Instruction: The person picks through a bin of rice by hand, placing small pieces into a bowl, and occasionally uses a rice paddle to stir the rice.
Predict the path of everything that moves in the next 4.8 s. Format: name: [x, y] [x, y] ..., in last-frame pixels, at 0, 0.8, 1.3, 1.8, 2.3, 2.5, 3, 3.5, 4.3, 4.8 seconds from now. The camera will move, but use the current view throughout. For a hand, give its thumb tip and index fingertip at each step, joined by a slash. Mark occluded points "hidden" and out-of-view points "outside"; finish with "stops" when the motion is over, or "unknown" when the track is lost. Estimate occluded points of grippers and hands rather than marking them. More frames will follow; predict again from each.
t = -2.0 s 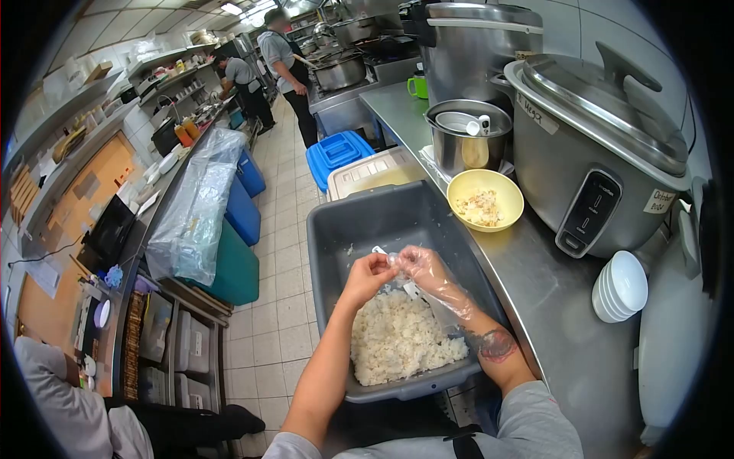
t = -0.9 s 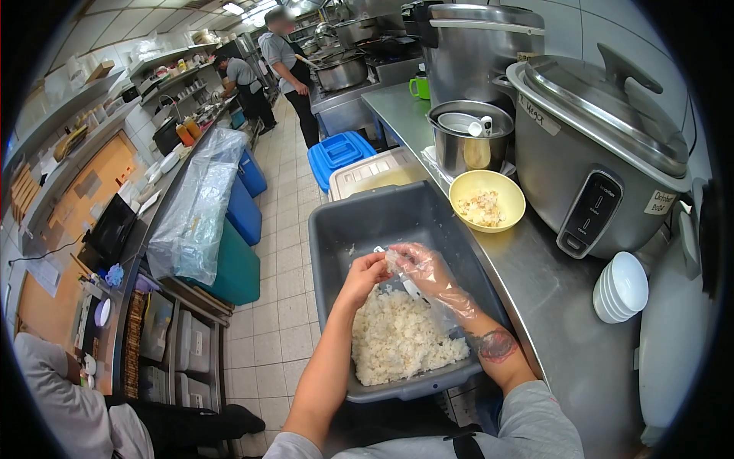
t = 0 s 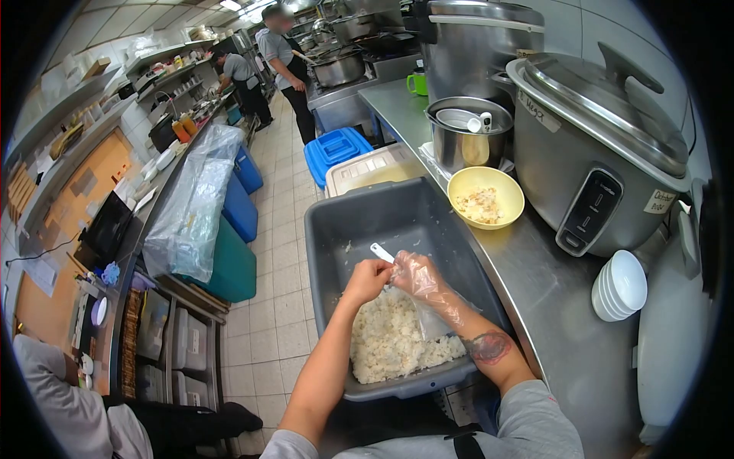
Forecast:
left hand: [389, 271]/[391, 270] [391, 269]/[392, 273] [389, 259]/[395, 264] [387, 257]/[394, 261] [386, 254]/[394, 259] [386, 253]/[394, 256] [381, 251]/[388, 252] [389, 256]/[392, 255] [390, 260]/[393, 258] [393, 263]/[394, 261]
right hand: [395, 275]/[400, 265] [396, 265]/[402, 264] [401, 255]/[400, 257] [397, 252]/[399, 257] [401, 251]/[401, 258] [405, 246]/[404, 255] [405, 244]/[401, 250] [398, 254]/[400, 255] [400, 258]/[402, 259] [399, 262]/[399, 260]

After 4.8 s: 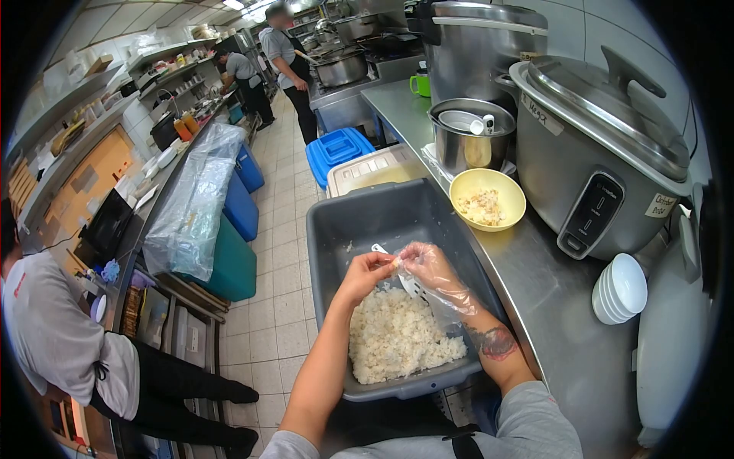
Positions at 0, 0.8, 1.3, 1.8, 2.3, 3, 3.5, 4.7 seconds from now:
small clump of cooked rice: [397, 262] [397, 260] [396, 260] [395, 261] [396, 261] [454, 210] [509, 203] hidden
left hand: [394, 264]/[396, 261] [393, 262]/[394, 256] [393, 264]/[393, 258] [390, 258]/[392, 255] [394, 264]/[394, 259] [455, 222]/[447, 208] [504, 214]/[506, 192] [363, 255]/[368, 255]
right hand: [401, 263]/[400, 260] [402, 253]/[399, 253] [398, 258]/[399, 256] [401, 259]/[398, 251] [398, 260]/[398, 254] [406, 281]/[408, 280] [410, 273]/[411, 274] [413, 331]/[415, 313]

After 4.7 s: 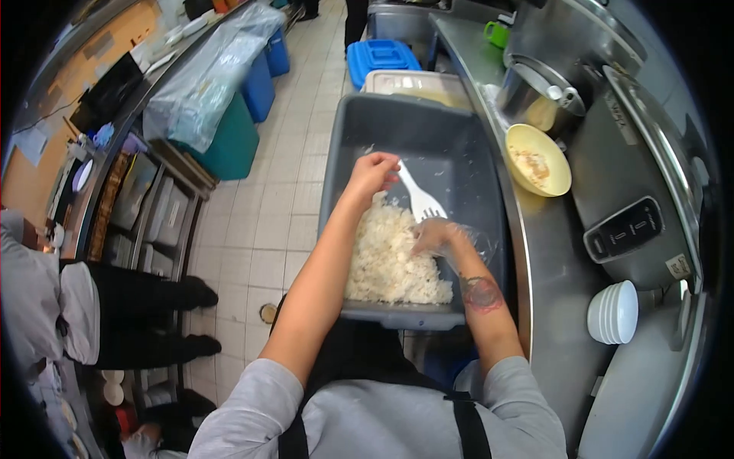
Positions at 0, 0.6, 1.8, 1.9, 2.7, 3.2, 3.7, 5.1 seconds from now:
left hand: [394, 159]/[398, 161] [382, 151]/[384, 154] [380, 149]/[384, 152] [380, 149]/[384, 151] [382, 154]/[384, 156] [383, 163]/[385, 164] [389, 165]/[387, 167] [442, 259]/[439, 253]
right hand: [412, 258]/[417, 241] [398, 254]/[391, 253] [412, 268]/[405, 267] [411, 267]/[403, 267] [383, 239]/[386, 219] [390, 213]/[391, 225] [418, 183]/[394, 211] [415, 185]/[417, 173]

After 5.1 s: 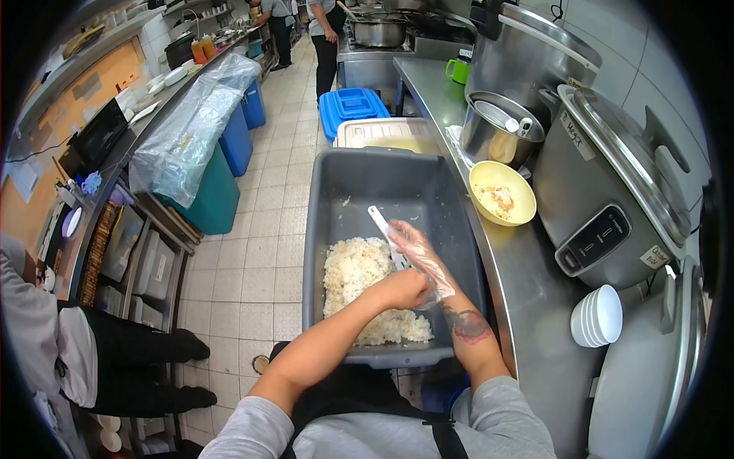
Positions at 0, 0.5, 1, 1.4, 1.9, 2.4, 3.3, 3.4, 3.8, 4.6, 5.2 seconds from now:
small clump of cooked rice: hidden hidden hidden hidden [371, 235] [385, 227] [389, 225] [391, 226] [394, 231] [385, 217] [383, 215]
left hand: [420, 299]/[418, 294] [361, 233]/[353, 227] [357, 233]/[348, 227] [356, 232]/[347, 226] [360, 225]/[355, 228] [387, 228]/[379, 237] [383, 220]/[385, 222] [388, 222]/[390, 226] [394, 231]/[392, 235] [383, 220]/[379, 219] [383, 219]/[377, 215]
right hand: [389, 234]/[390, 221] [392, 274]/[395, 270] [367, 257]/[368, 248] [360, 258]/[368, 255] [376, 234]/[376, 236] [392, 227]/[387, 225] [401, 221]/[407, 205] [395, 233]/[396, 214] [400, 232]/[399, 225] [420, 212]/[419, 209] [390, 233]/[394, 228]

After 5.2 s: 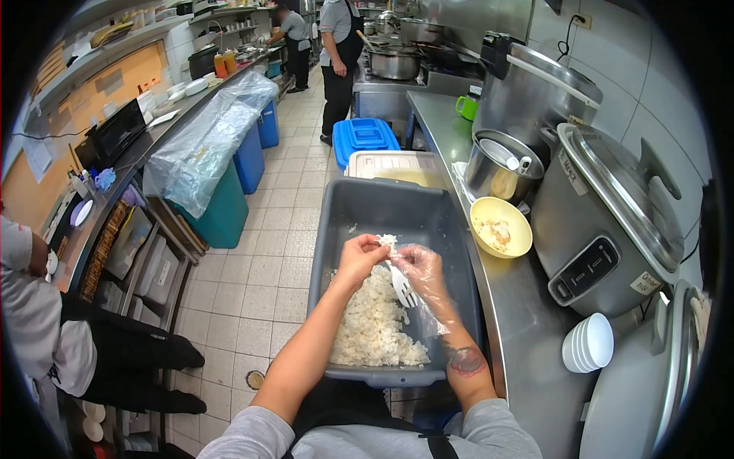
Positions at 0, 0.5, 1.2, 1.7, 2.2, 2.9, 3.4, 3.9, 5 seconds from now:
small clump of cooked rice: [389, 243] [394, 246] [392, 245] [395, 250] [399, 251] [392, 245] [397, 249] [399, 256] [395, 259]
left hand: [388, 247]/[383, 243] [394, 252]/[391, 247] [390, 249]/[387, 247] [393, 257]/[388, 253] [396, 259]/[392, 254] [391, 252]/[390, 247] [392, 258]/[391, 254] [393, 261]/[392, 260] [392, 255]/[391, 261]

